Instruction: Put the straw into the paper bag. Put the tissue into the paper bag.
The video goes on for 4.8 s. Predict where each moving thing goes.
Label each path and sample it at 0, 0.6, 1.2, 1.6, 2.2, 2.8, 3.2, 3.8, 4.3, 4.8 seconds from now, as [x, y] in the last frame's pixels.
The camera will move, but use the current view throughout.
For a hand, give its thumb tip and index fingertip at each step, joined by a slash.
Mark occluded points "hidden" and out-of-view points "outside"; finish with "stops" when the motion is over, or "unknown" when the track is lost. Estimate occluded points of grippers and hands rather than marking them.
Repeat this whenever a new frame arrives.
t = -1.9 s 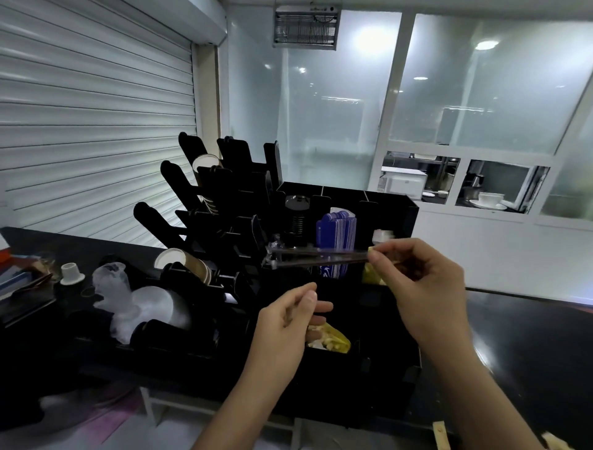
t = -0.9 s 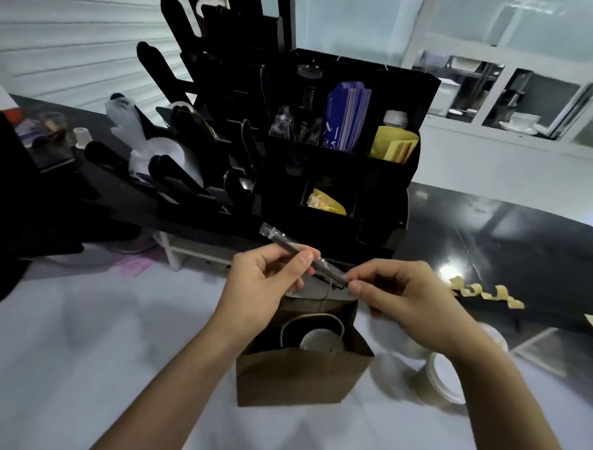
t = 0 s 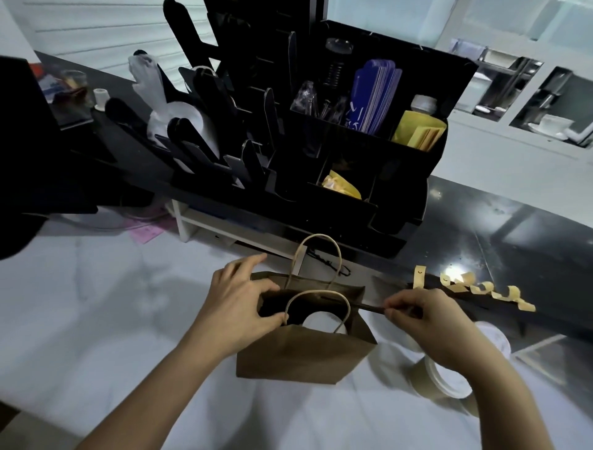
wrapped dark straw: [352, 303] [326, 301] hidden hidden hidden hidden hidden hidden hidden hidden
brown paper bag: [302, 338] [301, 335] [296, 335] [296, 335] [300, 337] [350, 357] stops
left hand: [289, 314]/[282, 286] [296, 337]/[280, 264] [294, 339]/[280, 264] [294, 338]/[279, 264] [283, 304]/[283, 270] [285, 290]/[299, 287] [335, 321]/[350, 322] outside outside outside
right hand: [389, 310]/[378, 310] [347, 295]/[335, 291] [314, 289]/[296, 287] [319, 297]/[312, 297] [331, 288]/[321, 287] [382, 321]/[376, 320] [424, 366]/[415, 369] outside outside outside

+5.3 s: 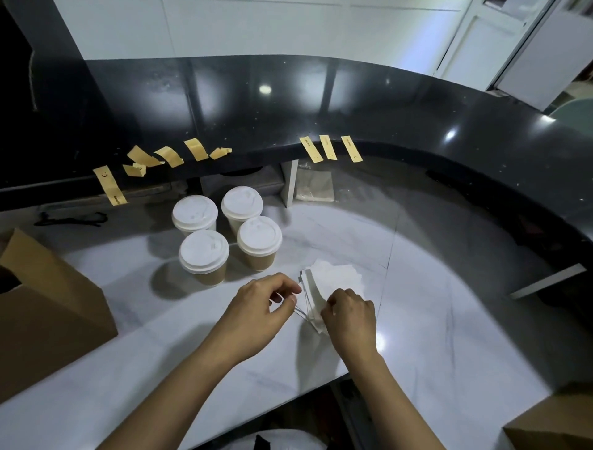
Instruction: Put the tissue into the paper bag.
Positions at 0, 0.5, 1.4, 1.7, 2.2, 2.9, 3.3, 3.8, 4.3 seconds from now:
white tissues: [329, 286] [331, 280] [277, 290] [279, 294] [279, 294] [230, 305] [142, 326] [90, 281] [99, 253]
left hand: [292, 295]/[301, 294] [310, 294]/[316, 294] [264, 288]/[277, 290] [266, 293]/[279, 294] [270, 288]/[287, 292] [214, 295]/[230, 300] [94, 305]/[127, 306] outside outside
right hand: [333, 304]/[331, 306] [329, 297]/[328, 300] [329, 303]/[326, 307] [333, 296]/[329, 309] [296, 295]/[289, 293] [233, 321]/[219, 285] [162, 305]/[145, 320] [104, 264]/[115, 261] [118, 243]/[118, 239]

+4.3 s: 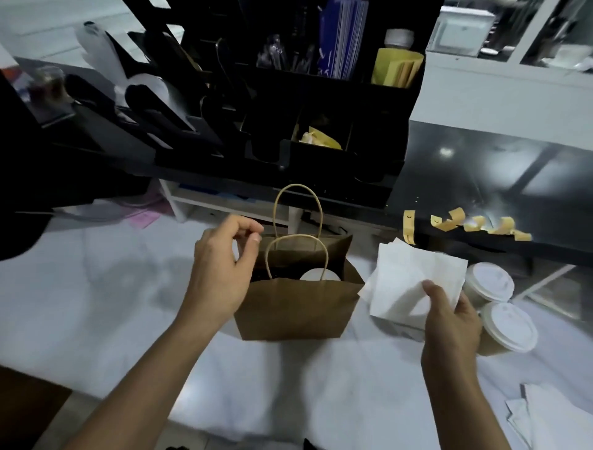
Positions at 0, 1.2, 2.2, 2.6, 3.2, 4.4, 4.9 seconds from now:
brown paper bag: [296, 292] [278, 294] [289, 294] [289, 293] [292, 290] [290, 294] [293, 298]
white tissues: [415, 285] [304, 235] [279, 272] [284, 267] [284, 267] hidden hidden
left hand: [256, 237]/[262, 233] [283, 291]/[264, 219] [283, 290]/[268, 221] [265, 259]/[269, 237] [234, 231]/[238, 257] [254, 263]/[253, 237] [256, 265]/[261, 262]
right hand: [427, 282]/[426, 278] [304, 266]/[300, 253] [278, 265]/[290, 284] [303, 243]/[302, 254] [361, 249]/[346, 266] [327, 280]/[349, 253] [340, 273]/[340, 264]

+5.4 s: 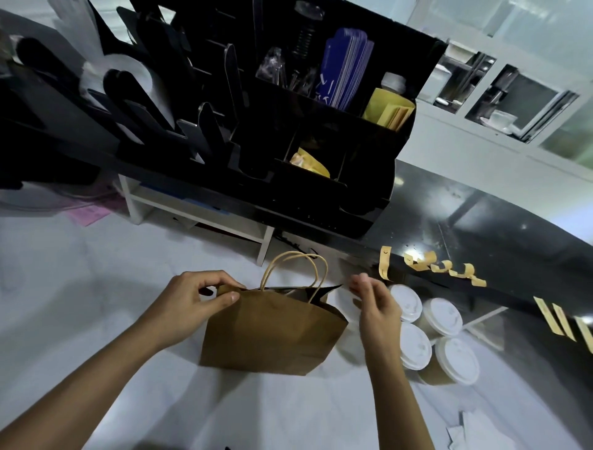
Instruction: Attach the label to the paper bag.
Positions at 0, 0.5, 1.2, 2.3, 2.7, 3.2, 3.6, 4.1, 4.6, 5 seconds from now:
tan sticker label: [385, 262] [385, 262] [379, 260] [261, 307] [243, 298] [246, 294] [246, 292] [246, 301] stops
left hand: [236, 295]/[244, 290] [235, 294]/[244, 290] [236, 293]/[244, 289] [238, 298]/[241, 294] [238, 299]/[240, 293] [237, 298]/[230, 287] [237, 299]/[249, 281] [237, 297]/[250, 288] stops
right hand: [366, 276]/[354, 280] [384, 267]/[376, 271] [378, 268]/[371, 269] [261, 314]/[259, 310] [243, 306]/[242, 303] [246, 301]/[242, 301] [246, 298]/[242, 298] [245, 300]/[243, 301] stops

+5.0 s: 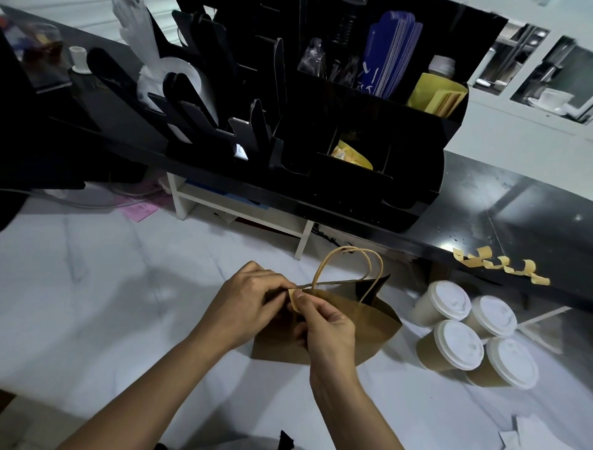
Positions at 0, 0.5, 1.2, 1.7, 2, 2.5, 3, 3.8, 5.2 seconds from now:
brown paper bag: [320, 323] [319, 324] [320, 324] [320, 323] [306, 321] [294, 315] [295, 316] [294, 315] [302, 311]
tan sticker label: [294, 298] [294, 301] [293, 299] [275, 286] [266, 279] stops
left hand: [288, 293]/[297, 286] [287, 294]/[299, 286] [295, 297]/[292, 295] [295, 293]/[295, 290] [282, 283]/[285, 282] [268, 269]/[272, 266] [266, 269]/[271, 267] [263, 285]/[265, 264] [337, 303]/[349, 277]
right hand: [294, 294]/[291, 299] [295, 295]/[292, 301] [292, 304]/[295, 319] [292, 309]/[305, 317] [306, 305]/[316, 312] [342, 301]/[361, 291] [338, 311]/[340, 299] [349, 301]/[361, 287] [423, 278]/[410, 282]

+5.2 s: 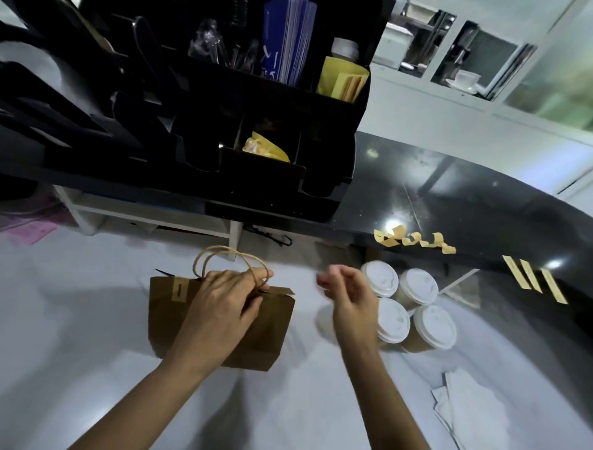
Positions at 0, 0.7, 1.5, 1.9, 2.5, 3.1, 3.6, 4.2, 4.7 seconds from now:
tan sticker label: [385, 238] [385, 238] [380, 237] [388, 238] [313, 289] [288, 301] [277, 306] [276, 300] [276, 309]
left hand: [260, 305]/[268, 276] [259, 305]/[267, 282] [259, 304]/[265, 282] [259, 301]/[265, 280] [263, 299]/[266, 285] [270, 305]/[271, 294] [269, 301]/[265, 291] [263, 297]/[269, 290] [267, 291]/[276, 285]
right hand: [342, 266]/[332, 271] [381, 246]/[373, 250] [375, 245]/[374, 248] [381, 250]/[379, 253] [316, 293]/[315, 287] [289, 294]/[283, 294] [277, 298]/[271, 303] [278, 297]/[273, 304] [276, 299]/[272, 308]

